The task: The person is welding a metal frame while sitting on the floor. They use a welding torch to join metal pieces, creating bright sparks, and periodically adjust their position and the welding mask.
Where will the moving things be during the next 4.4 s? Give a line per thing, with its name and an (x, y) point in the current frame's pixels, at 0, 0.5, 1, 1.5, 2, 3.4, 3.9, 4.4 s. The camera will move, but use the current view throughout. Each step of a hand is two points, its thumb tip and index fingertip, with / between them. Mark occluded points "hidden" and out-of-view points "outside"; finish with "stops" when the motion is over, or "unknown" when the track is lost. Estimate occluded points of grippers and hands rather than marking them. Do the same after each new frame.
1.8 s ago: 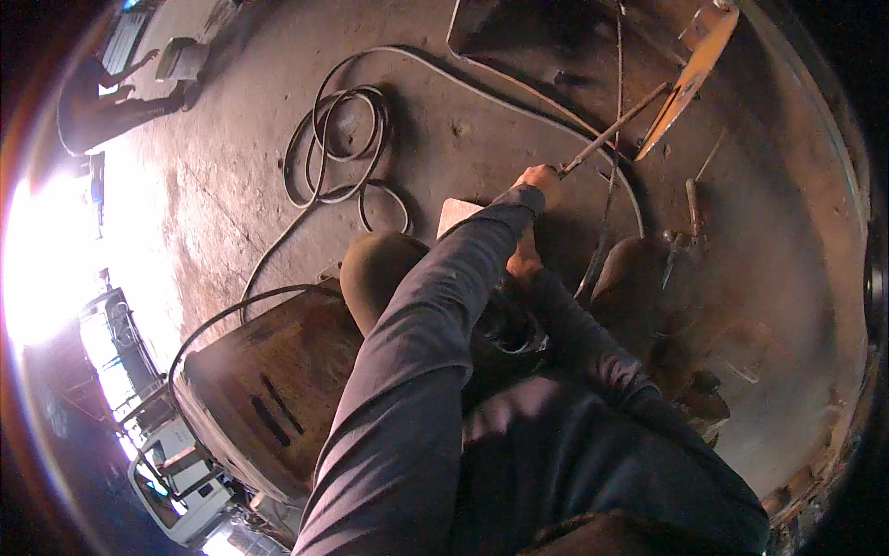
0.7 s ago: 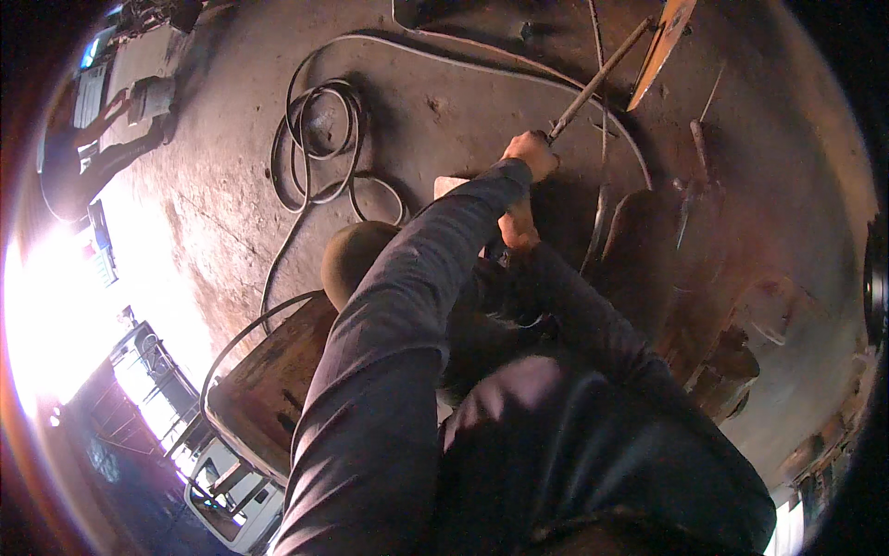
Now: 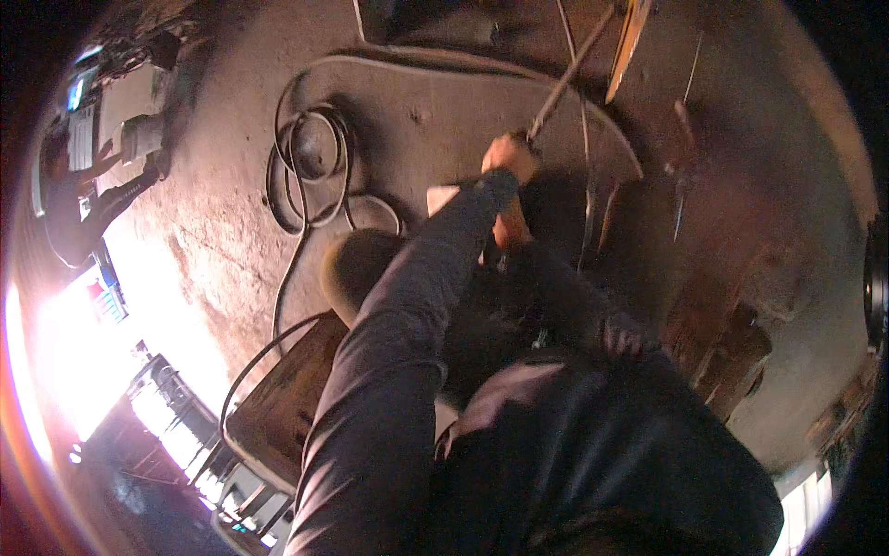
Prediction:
long metal locking clamp pliers: (557, 92) (551, 80) (542, 121) stops
welding electrode holder with rod: (689, 136) (689, 136) (695, 129) (698, 137) (733, 176) (700, 296) (636, 254) (608, 201)
handheld welding shield with purple cord: (444, 200) (444, 200) (444, 200) hidden hidden (214, 162) (385, 19) (437, 29)
left hand: (535, 156)/(527, 148) (515, 156)/(492, 123) (326, 248)/(320, 237) (456, 266)/(452, 268) (446, 236)/(448, 237) (302, 413)/(291, 412) (394, 209)/(361, 187) (405, 207)/(370, 153)
right hand: (472, 204)/(474, 189) (663, 219)/(656, 202) (689, 152)/(708, 150) (695, 166)/(705, 173) (721, 201)/(720, 191) (695, 344)/(698, 312) (644, 319)/(671, 256) (615, 263)/(642, 209)

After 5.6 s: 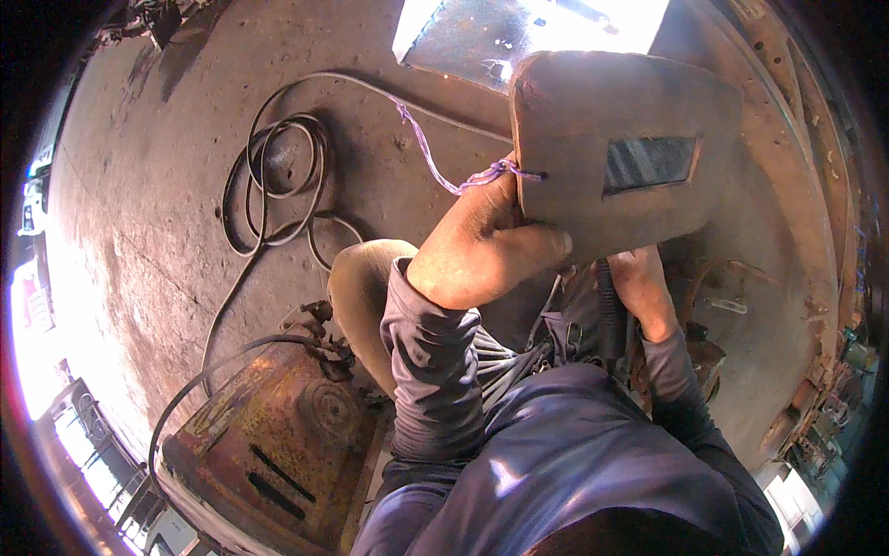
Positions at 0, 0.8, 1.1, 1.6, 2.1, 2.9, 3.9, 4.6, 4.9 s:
welding electrode holder with rod: hidden (605, 246) (596, 208) (606, 227) (606, 289) (604, 290) (602, 207) (606, 183) (618, 227)
handheld welding shield with purple cord: (622, 153) (599, 118) (490, 73) (580, 102) (634, 155) (633, 155) (484, 61) (487, 66) (607, 106)
left hand: (563, 244)/(585, 197) (547, 213)/(552, 166) (492, 158)/(468, 116) (539, 200)/(539, 152) (577, 248)/(594, 197) (579, 245)/(594, 188) (496, 155)/(474, 120) (506, 149)/(474, 109) (564, 196)/(556, 142)
right hand: (607, 254)/(595, 239) (599, 248)/(612, 209) (597, 244)/(618, 201) (599, 237)/(620, 203) (605, 253)/(601, 250) (606, 254)/(600, 247) (603, 247)/(623, 205) (608, 217)/(626, 180) (604, 221)/(612, 197)

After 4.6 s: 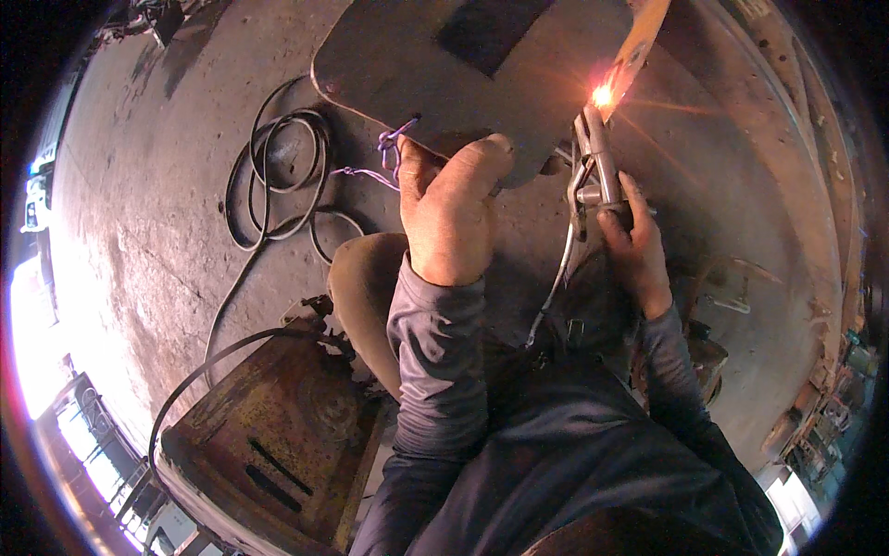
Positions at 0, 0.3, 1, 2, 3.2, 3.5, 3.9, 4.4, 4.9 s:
welding electrode holder with rod: (606, 178) (619, 222) (611, 273) (610, 272) (608, 271) (607, 271) (624, 217) (657, 229) (761, 191)
handheld welding shield with purple cord: (475, 58) (598, 97) (638, 133) (631, 130) (633, 133) (633, 133) (576, 79) (427, 24) (449, 20)
left hand: (495, 140)/(464, 101) (554, 187)/(547, 133) (588, 223)/(605, 180) (583, 219)/(601, 172) (590, 223)/(607, 167) (584, 223)/(599, 168) (543, 177)/(534, 132) (447, 138)/(399, 77) (526, 131)/(478, 85)
right hand: (607, 212)/(626, 175) (604, 216)/(612, 192) (604, 220)/(607, 199) (601, 217)/(603, 196) (599, 212)/(601, 193) (599, 214)/(601, 194) (620, 213)/(631, 182) (664, 288)/(684, 233) (772, 239)/(788, 175)

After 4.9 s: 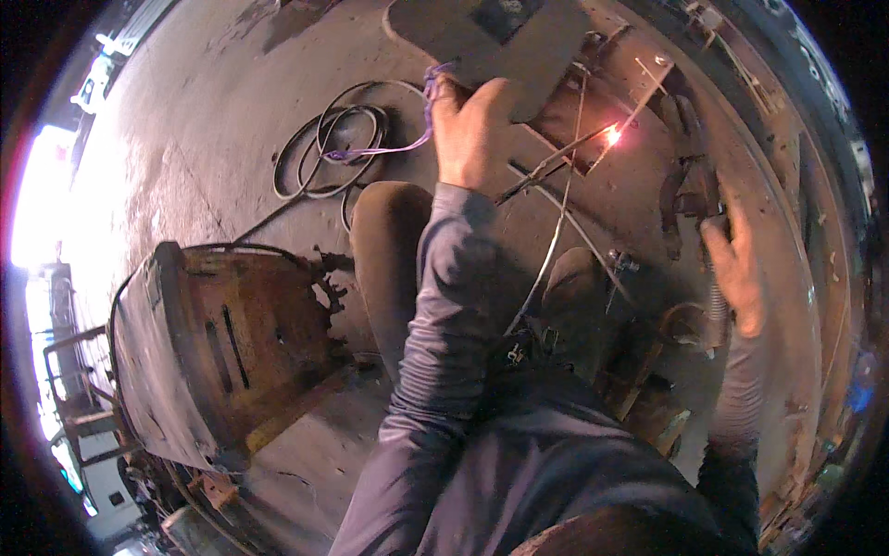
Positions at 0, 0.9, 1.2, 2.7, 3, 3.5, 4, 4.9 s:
welding electrode holder with rod: (697, 188) (650, 99) (646, 99) (715, 176) (713, 170) (708, 164) stops
handheld welding shield with purple cord: (490, 39) (480, 61) (485, 60) (584, 101) (582, 102) stops
left hand: (512, 90)/(496, 70) (488, 101)/(475, 82) (492, 98)/(485, 83) (539, 134)/(550, 121) (536, 136)/(548, 124) (534, 137)/(547, 121) (538, 140)/(548, 125) (537, 142)/(554, 127)
right hand: (709, 224)/(723, 177) (654, 101)/(655, 92) (651, 99)/(652, 92) (668, 142)/(665, 131) (664, 139)/(661, 129) (653, 133)/(650, 121) (660, 132)/(657, 119) (660, 125)/(655, 110)

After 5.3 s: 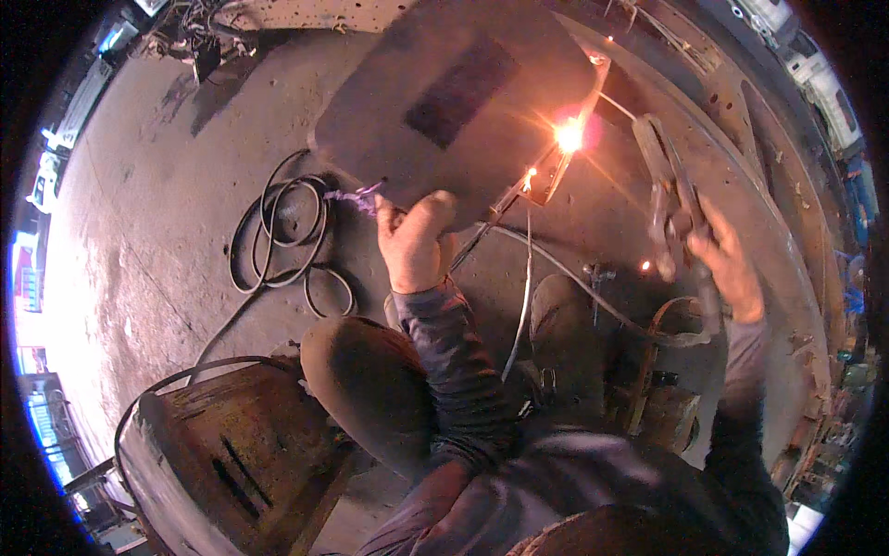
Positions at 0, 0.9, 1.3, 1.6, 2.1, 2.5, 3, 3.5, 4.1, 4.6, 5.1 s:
long metal locking clamp pliers: (492, 220) (492, 220) (492, 220) (492, 220) (492, 220) (492, 220) (492, 220) (492, 220) (492, 220) (494, 211) (508, 210)
welding electrode holder with rod: (679, 206) (642, 283) (632, 287) (619, 287) (603, 307) (600, 301) (600, 246) (591, 241) stops
handheld welding shield with purple cord: (456, 108) (389, 44) (324, 80) (305, 107) (318, 119) (354, 120) (323, 90) (323, 104) (310, 114) (308, 107) (300, 114)
left hand: (432, 202)/(418, 161) (324, 85)/(338, 71) (300, 111)/(305, 94) (290, 117)/(299, 98) (314, 122)/(323, 99) (356, 135)/(351, 110) (300, 130)/(299, 113) (304, 139)/(308, 122) (325, 156)/(315, 122) (307, 146)/(293, 119) (299, 156)/(281, 137)
right hand: (695, 239)/(698, 195) (645, 312)/(636, 303) (637, 308)/(629, 304) (626, 312)/(618, 306) (611, 332)/(611, 313) (607, 329)/(605, 316) (598, 256)/(609, 239) (581, 247)/(597, 231) (542, 287)/(539, 270) (437, 252)/(440, 264) (449, 269)/(453, 281)

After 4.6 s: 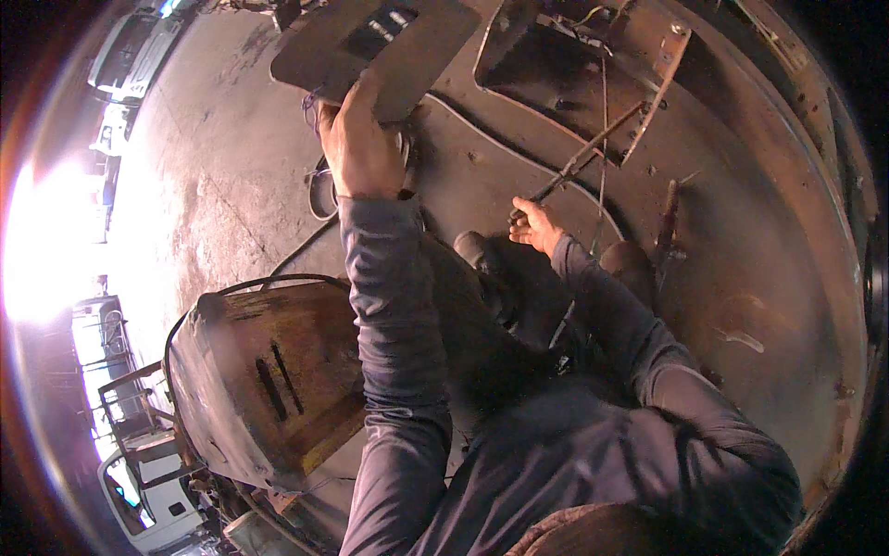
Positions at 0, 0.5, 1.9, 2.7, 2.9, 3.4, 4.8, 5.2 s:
long metal locking clamp pliers: (572, 165) (588, 167) (595, 165) (591, 171) (596, 168) (596, 169) (553, 202) (555, 203)
handheld welding shield with purple cord: (378, 49) (371, 55) (414, 63) (412, 73) (419, 67) (415, 66) (411, 58) (419, 62)
left hand: (376, 82)/(365, 60) (370, 90)/(354, 75) (390, 66)/(379, 55) (377, 65)/(378, 51) (378, 59)/(380, 47) (383, 60)/(386, 44) (396, 65)/(387, 55) (403, 68)/(400, 57)
right hand: (513, 199)/(516, 211) (524, 217)/(526, 230) (536, 209)/(541, 218) (539, 250)/(540, 240) (543, 243)/(543, 238) (545, 242)/(545, 237) (507, 256)/(512, 249) (537, 218)/(538, 224)

